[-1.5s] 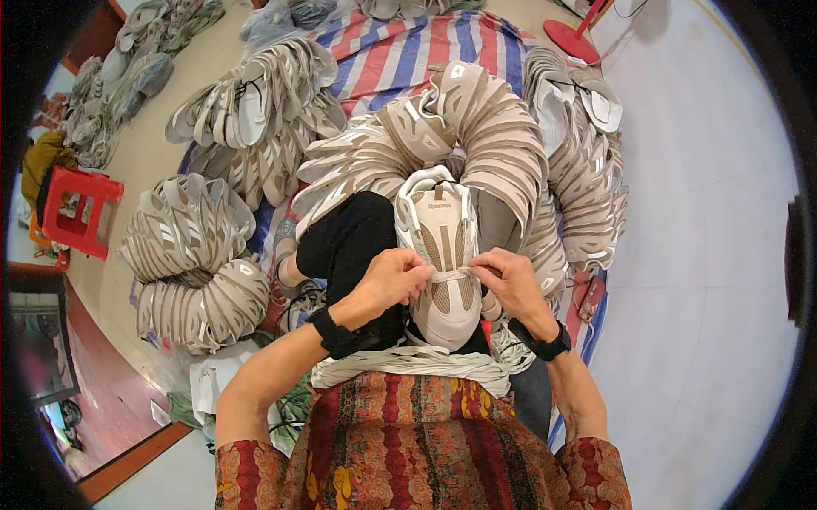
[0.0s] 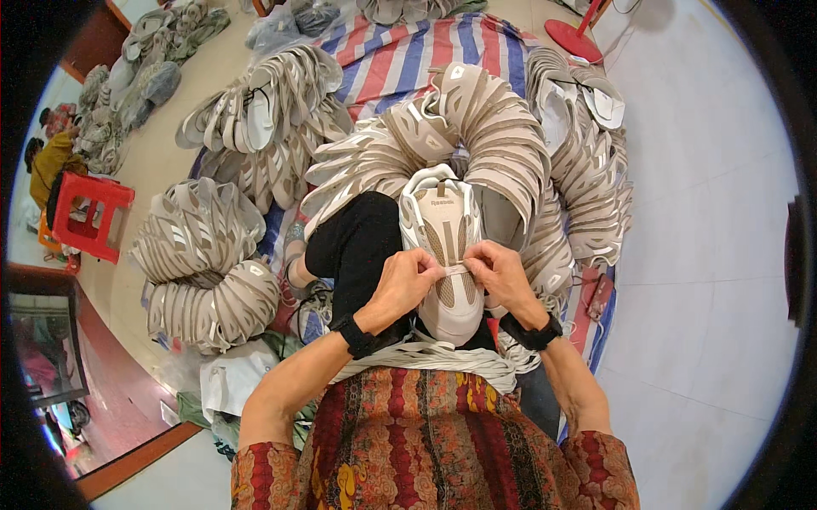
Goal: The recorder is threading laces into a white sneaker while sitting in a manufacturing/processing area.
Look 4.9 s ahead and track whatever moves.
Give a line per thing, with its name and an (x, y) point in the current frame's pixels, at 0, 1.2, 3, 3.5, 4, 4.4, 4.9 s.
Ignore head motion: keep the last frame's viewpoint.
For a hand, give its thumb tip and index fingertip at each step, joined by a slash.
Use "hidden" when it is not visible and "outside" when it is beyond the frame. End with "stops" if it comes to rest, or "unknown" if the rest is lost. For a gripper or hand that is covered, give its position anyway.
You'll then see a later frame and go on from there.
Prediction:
white shoelace: (454, 269) (366, 271) (449, 254) (452, 250) (412, 290) (441, 267) (460, 261)
left hand: (442, 270)/(431, 275) (214, 294)/(210, 286) (171, 442)/(172, 442) (146, 461)/(145, 459) (135, 369)/(134, 359) (345, 232)/(343, 209) (465, 235)/(465, 242)

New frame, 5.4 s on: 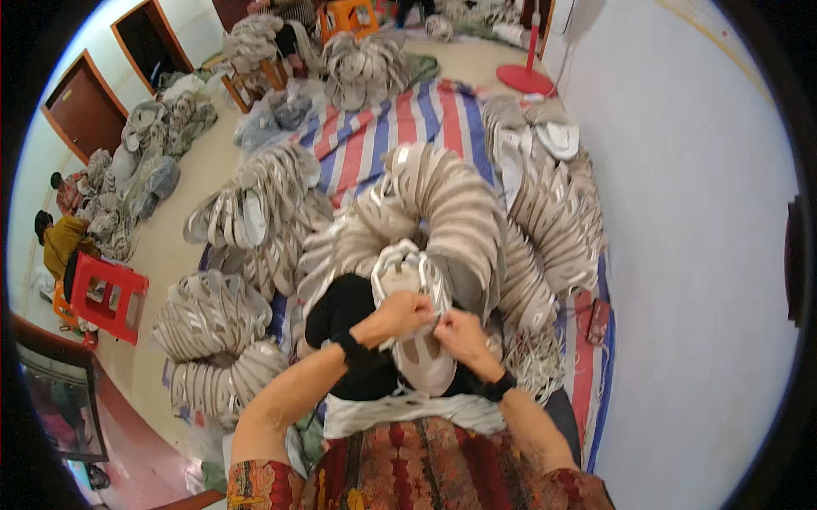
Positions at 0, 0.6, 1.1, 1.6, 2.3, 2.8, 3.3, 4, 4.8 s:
white shoelace: (431, 314) (433, 315) (423, 322) (429, 321) (406, 331) (410, 336) (407, 331) (404, 321) (411, 330)
left hand: (430, 318)/(425, 319) (432, 312)/(427, 316) (417, 299)/(419, 299) (421, 302)/(420, 297) (392, 322)/(393, 321) (404, 337)/(404, 343) (404, 332)/(400, 337) (402, 336)/(398, 316) (400, 334)/(392, 325)
right hand: (437, 327)/(442, 326) (436, 323)/(439, 327) (433, 320)/(429, 303) (435, 319)/(439, 304) (404, 305)/(403, 310) (408, 324)/(410, 324) (414, 327)/(411, 329) (410, 324)/(409, 320) (407, 325)/(407, 318)

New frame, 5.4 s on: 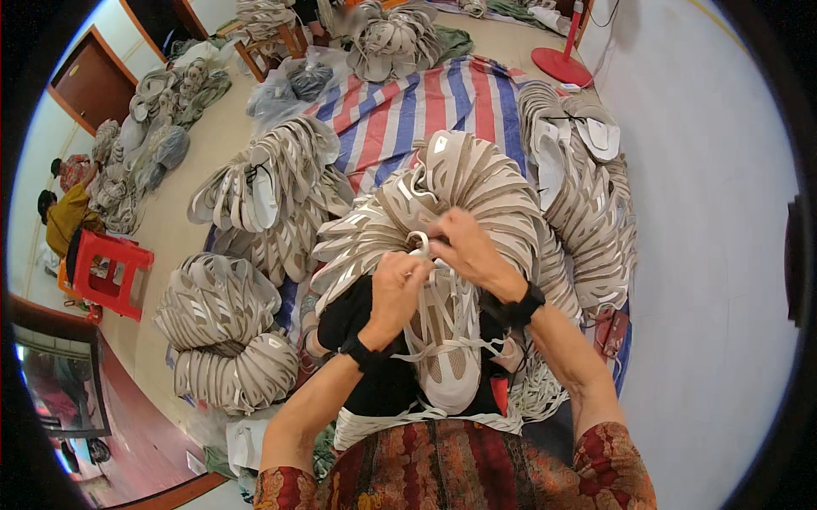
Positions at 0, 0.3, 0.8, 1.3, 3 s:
white shoelace: (444, 343) (438, 343) (432, 347) (412, 355) (491, 303)
left hand: (437, 269)/(425, 270) (406, 252)/(420, 257) (387, 219)/(399, 220) (379, 225)/(392, 221) (420, 353)/(418, 348)
right hand: (428, 241)/(434, 229) (427, 280)/(427, 274) (434, 215)/(422, 206) (392, 228)/(389, 230) unknown

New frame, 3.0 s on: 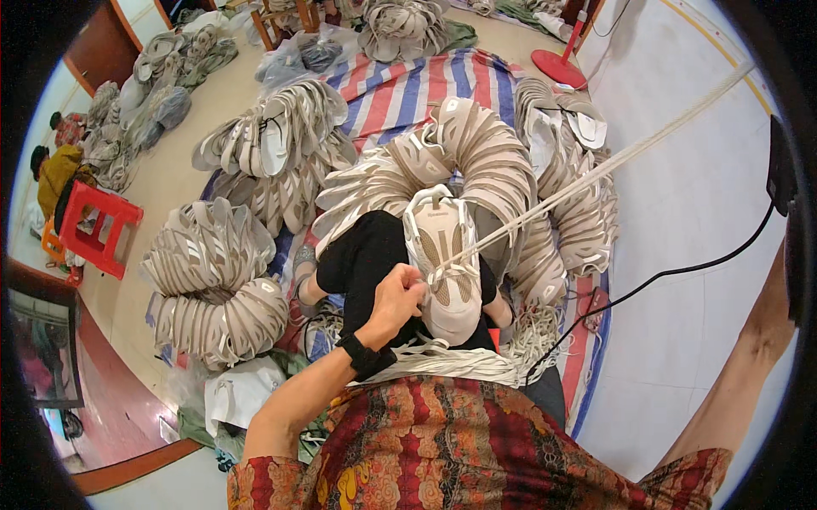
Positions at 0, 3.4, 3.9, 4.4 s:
white shoelace: (492, 238) hidden (506, 232) (474, 229)
left hand: (424, 283)/(421, 280) (476, 341)/(489, 314) (468, 316)/(477, 299) (373, 180)/(374, 200)

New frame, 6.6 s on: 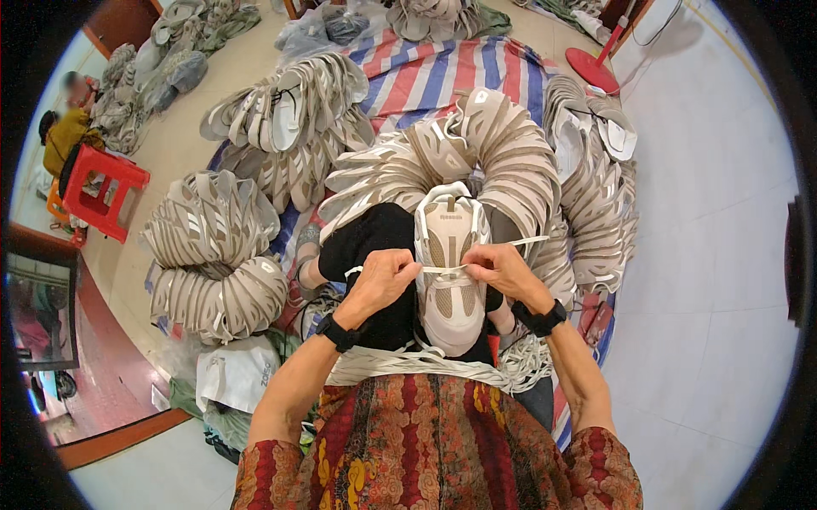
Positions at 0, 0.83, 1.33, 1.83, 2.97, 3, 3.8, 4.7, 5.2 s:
white shoelace: (447, 269) (459, 271) (465, 282) (466, 293) (470, 277) (469, 276) (435, 282) (427, 286) (466, 257)
left hand: (419, 264)/(406, 273) (280, 295)/(281, 299) (121, 373)/(123, 374) (119, 336)/(116, 326) (471, 249)/(474, 254) (471, 250)/(474, 254) (424, 274)/(422, 281) (437, 273)/(437, 253) (423, 277)/(430, 266)
right hand: (470, 272)/(473, 266) (610, 258)/(615, 264) (774, 320)/(773, 324) unknown

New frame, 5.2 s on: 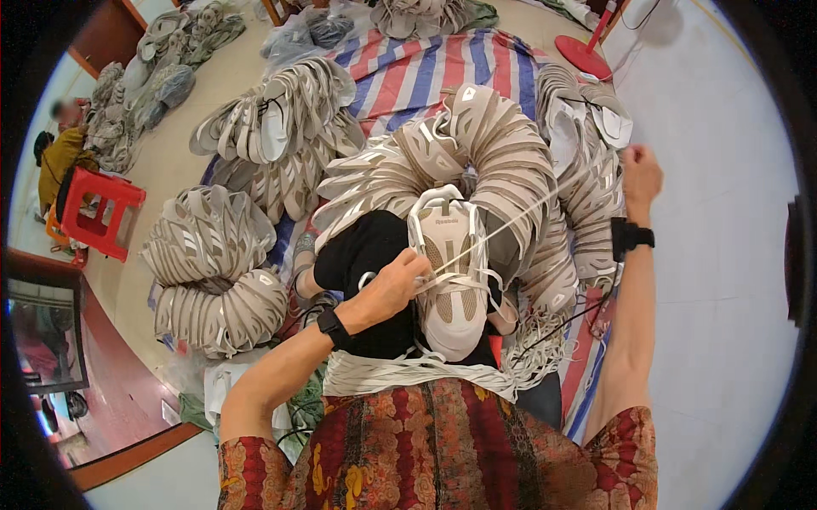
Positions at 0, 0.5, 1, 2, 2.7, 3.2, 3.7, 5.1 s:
white shoelace: (462, 261) (446, 273) (443, 277) (462, 264) (445, 278) (461, 267) (469, 269) (454, 271)
left hand: (420, 284)/(426, 273) (423, 300)/(416, 290) (411, 308)/(405, 303) (432, 277)/(416, 282) (428, 285)/(417, 289) (440, 245)/(444, 234) (461, 263)/(464, 257) (417, 263)/(414, 249)
right hand: (623, 146)/(621, 148) (468, 257)/(466, 249) (465, 273)/(460, 261) (557, 216)/(550, 204) (465, 270)/(454, 261) (482, 259)/(475, 241) (484, 278)/(468, 244) (494, 317)/(490, 300)

